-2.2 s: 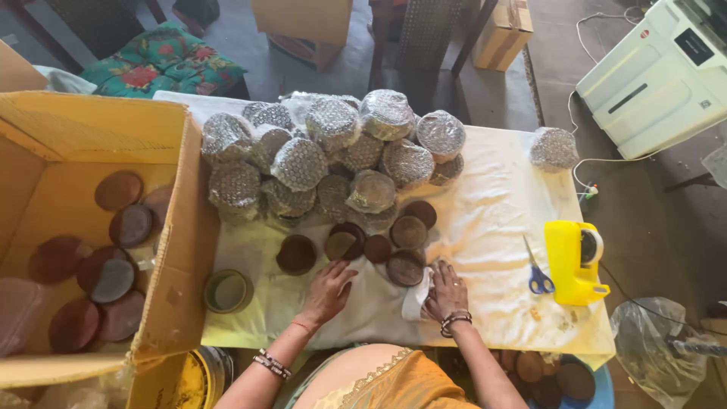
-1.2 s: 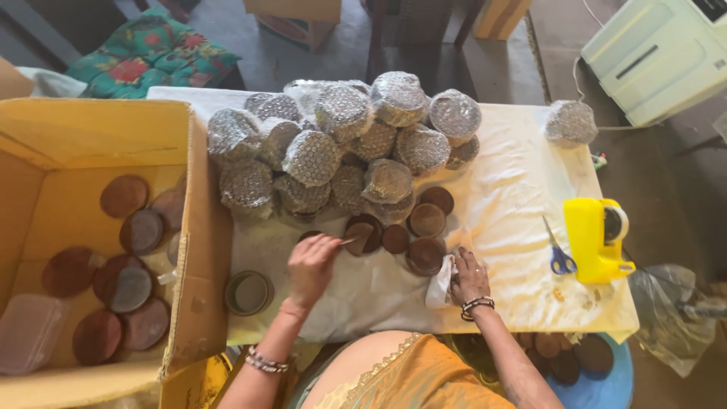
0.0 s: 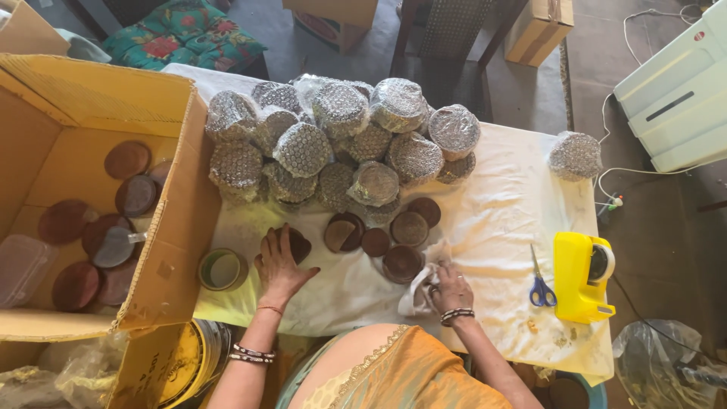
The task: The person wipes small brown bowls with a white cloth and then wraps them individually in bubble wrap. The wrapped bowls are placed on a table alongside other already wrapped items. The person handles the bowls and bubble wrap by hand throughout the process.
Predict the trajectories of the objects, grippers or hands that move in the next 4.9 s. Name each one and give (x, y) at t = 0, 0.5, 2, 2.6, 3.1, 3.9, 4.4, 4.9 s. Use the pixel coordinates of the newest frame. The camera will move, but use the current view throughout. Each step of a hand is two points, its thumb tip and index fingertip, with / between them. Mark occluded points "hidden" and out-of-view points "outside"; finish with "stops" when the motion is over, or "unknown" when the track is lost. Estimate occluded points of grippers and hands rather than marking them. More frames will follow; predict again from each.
white cloth: (418, 293) (418, 302) hidden (435, 282) (435, 282) (426, 291) (422, 297) (430, 284)
small brown bowl: (292, 245) (307, 243) (405, 273) (343, 257) (341, 255) (340, 267) stops
small dark brown disc: (376, 242) (376, 242) (376, 242) (376, 242) (376, 242) (380, 239) (357, 244) hidden
round brown lid: hidden hidden (405, 271) (453, 263) (463, 266) stops
left hand: (317, 272)/(285, 224) (327, 256)/(295, 217) (391, 241)/(413, 252) (326, 235)/(346, 237) (322, 236)/(336, 238) (380, 250)/(380, 230) (357, 242)/(358, 227) (325, 265)/(333, 253)
right hand: (434, 289)/(436, 263) (432, 271)/(446, 251) (420, 259)/(422, 250) (469, 255)/(474, 250) (386, 282)/(392, 261) (414, 298)/(428, 271) (413, 298)/(427, 273) (463, 270)/(478, 253)

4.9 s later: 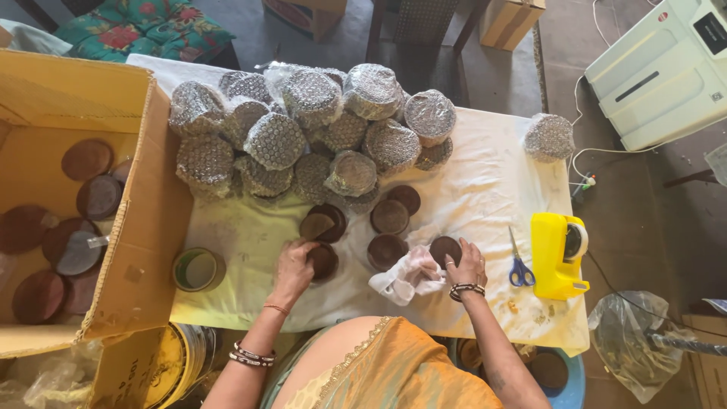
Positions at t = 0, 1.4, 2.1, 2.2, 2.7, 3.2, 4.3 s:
small brown bowl: (320, 262) (321, 261) (320, 261) (326, 255) (352, 257) (363, 248) (318, 253)
round brown lid: (445, 252) (371, 268) (366, 287) (362, 293) stops
left hand: (309, 258)/(316, 245) (317, 270)/(326, 252) (305, 252)/(309, 236) (311, 249)/(309, 230) (324, 239)/(354, 241) (316, 253)/(325, 243) (306, 241)/(314, 238)
right hand: (447, 255)/(462, 237) (385, 261)/(385, 252) (376, 277)/(380, 265) (378, 265)/(384, 255) (355, 282)/(370, 231) (385, 246)/(375, 235) (370, 289)/(367, 282)

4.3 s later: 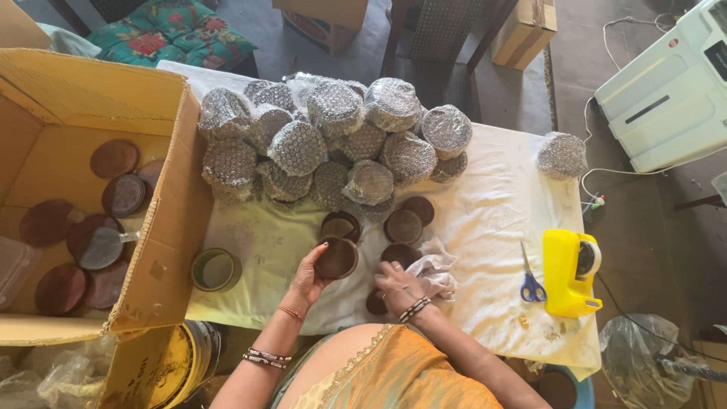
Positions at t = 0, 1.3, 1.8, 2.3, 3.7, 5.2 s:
white cloth: (434, 269) (434, 269) (434, 269) (434, 269) (367, 237) (243, 233)
small brown bowl: (335, 258) (395, 232) (364, 244) (347, 259) (336, 263) (349, 264)
left hand: (322, 246)/(329, 244) (354, 251)/(358, 248) (348, 239)/(364, 253) (328, 243)/(351, 246) (315, 245)/(333, 246) (336, 261)/(336, 248)
right hand: (383, 296)/(380, 289) (392, 241)/(405, 219) (361, 277)/(353, 258) (392, 252)/(393, 228) (399, 250)/(401, 228) (366, 281)/(357, 273)

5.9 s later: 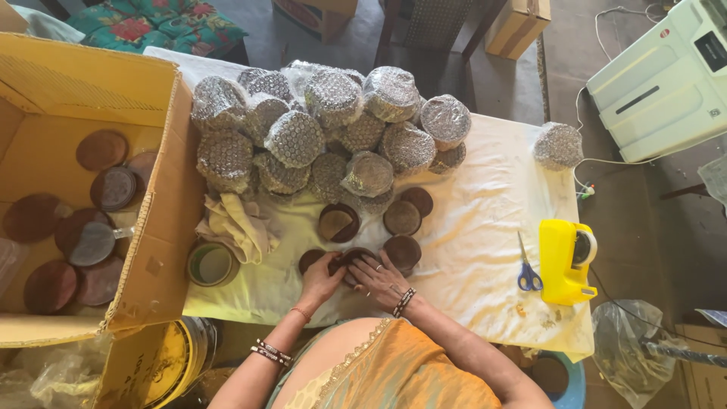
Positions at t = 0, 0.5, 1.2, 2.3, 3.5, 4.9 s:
small dark brown disc: (311, 264) (311, 264) (311, 264) hidden (311, 258) (287, 257)
dark brown disc: (416, 202) (416, 202) (430, 211) (359, 264) hidden hidden
left hand: (345, 267)/(339, 253) (352, 276)/(338, 249) (356, 288)/(344, 246) (328, 243)/(325, 238) (308, 267)/(305, 258) (337, 244)/(337, 237)
right hand: (358, 287)/(350, 265) (389, 231)/(385, 229) (421, 213)/(423, 208) (364, 289)/(365, 260) (364, 282)/(366, 271) (384, 268)/(387, 259)

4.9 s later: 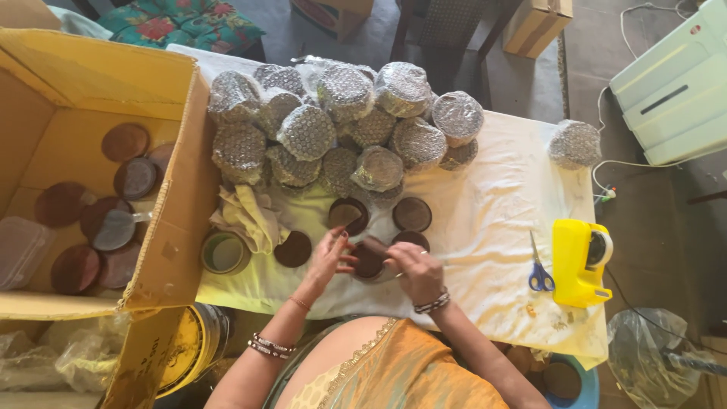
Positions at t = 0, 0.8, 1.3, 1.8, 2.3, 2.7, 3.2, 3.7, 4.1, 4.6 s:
small dark brown disc: (293, 249) (293, 249) (293, 249) (293, 249) (293, 249) (293, 249) (293, 223) (288, 216) (278, 206) (285, 213)
light brown disc: (411, 215) (411, 215) (408, 210) (450, 215) (427, 225) (367, 259) (317, 243) (324, 245) (307, 231) (310, 232)
reddish brown disc: hidden hidden hidden (432, 212) (360, 225) (359, 244) hidden hidden hidden hidden
flat brown disc: hidden hidden hidden (410, 215) (410, 215) (410, 215) (408, 214) (415, 215) (429, 221) (409, 237)
thin tan-brown disc: (343, 215) (343, 215) (334, 217) (323, 210) stops
left hand: (343, 236)/(344, 229) (336, 249)/(331, 232) (343, 262)/(341, 236) (335, 237)/(334, 225) (352, 228)/(358, 221) (356, 249)/(361, 244) (297, 236)/(281, 211) (329, 270)/(321, 233) (317, 247)/(303, 220) (320, 224)/(315, 216)
right hand: (388, 259)/(391, 251) (428, 246)/(430, 241) (398, 221)/(417, 190) (448, 213)/(455, 209) (430, 220)/(432, 214) (372, 253)/(375, 239) (408, 215)/(412, 196) (413, 227)/(422, 202) (428, 224)/(444, 211) (418, 228)/(422, 224)

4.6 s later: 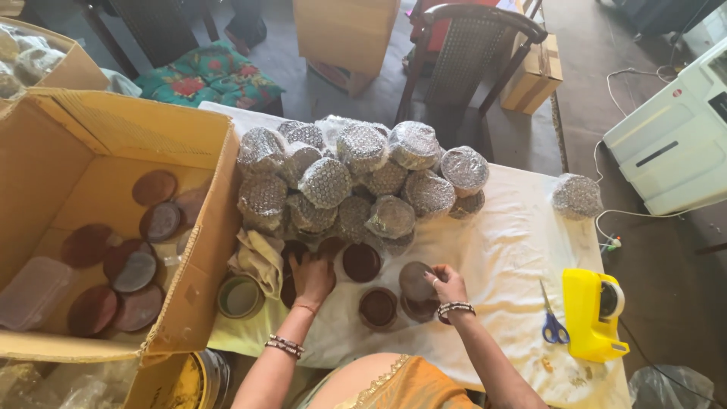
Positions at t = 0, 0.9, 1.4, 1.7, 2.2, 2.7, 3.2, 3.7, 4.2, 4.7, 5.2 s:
small brown bowl: (378, 307) (378, 307) (378, 307) (378, 307) (378, 307) (378, 307) (378, 303) (425, 292) (441, 273) stops
small brown bowl: (418, 304) (418, 304) (418, 304) (418, 304) (418, 304) (418, 304) (418, 295) (488, 298) (504, 297) stops
flat brown disc: (417, 281) (390, 293) (350, 275) (342, 255) hidden hidden hidden hidden hidden hidden hidden
left hand: (330, 266)/(325, 258) (319, 256)/(321, 254) (335, 275)/(339, 268) (334, 266)/(337, 258) (361, 297)/(360, 267) (377, 297)/(373, 252) (375, 332)/(380, 290) (427, 316)/(434, 282) (429, 323)/(426, 294) (449, 342)/(440, 348) (328, 325)/(328, 322)
right hand: (425, 271)/(429, 267) (403, 285)/(403, 277) (354, 286)/(358, 262) (391, 286)/(394, 277) (385, 315)/(397, 283) (390, 302)/(421, 262) (403, 316)/(414, 277) (473, 312)/(494, 285) (462, 348)/(468, 323) (426, 386)/(422, 373) (386, 354)/(378, 322)

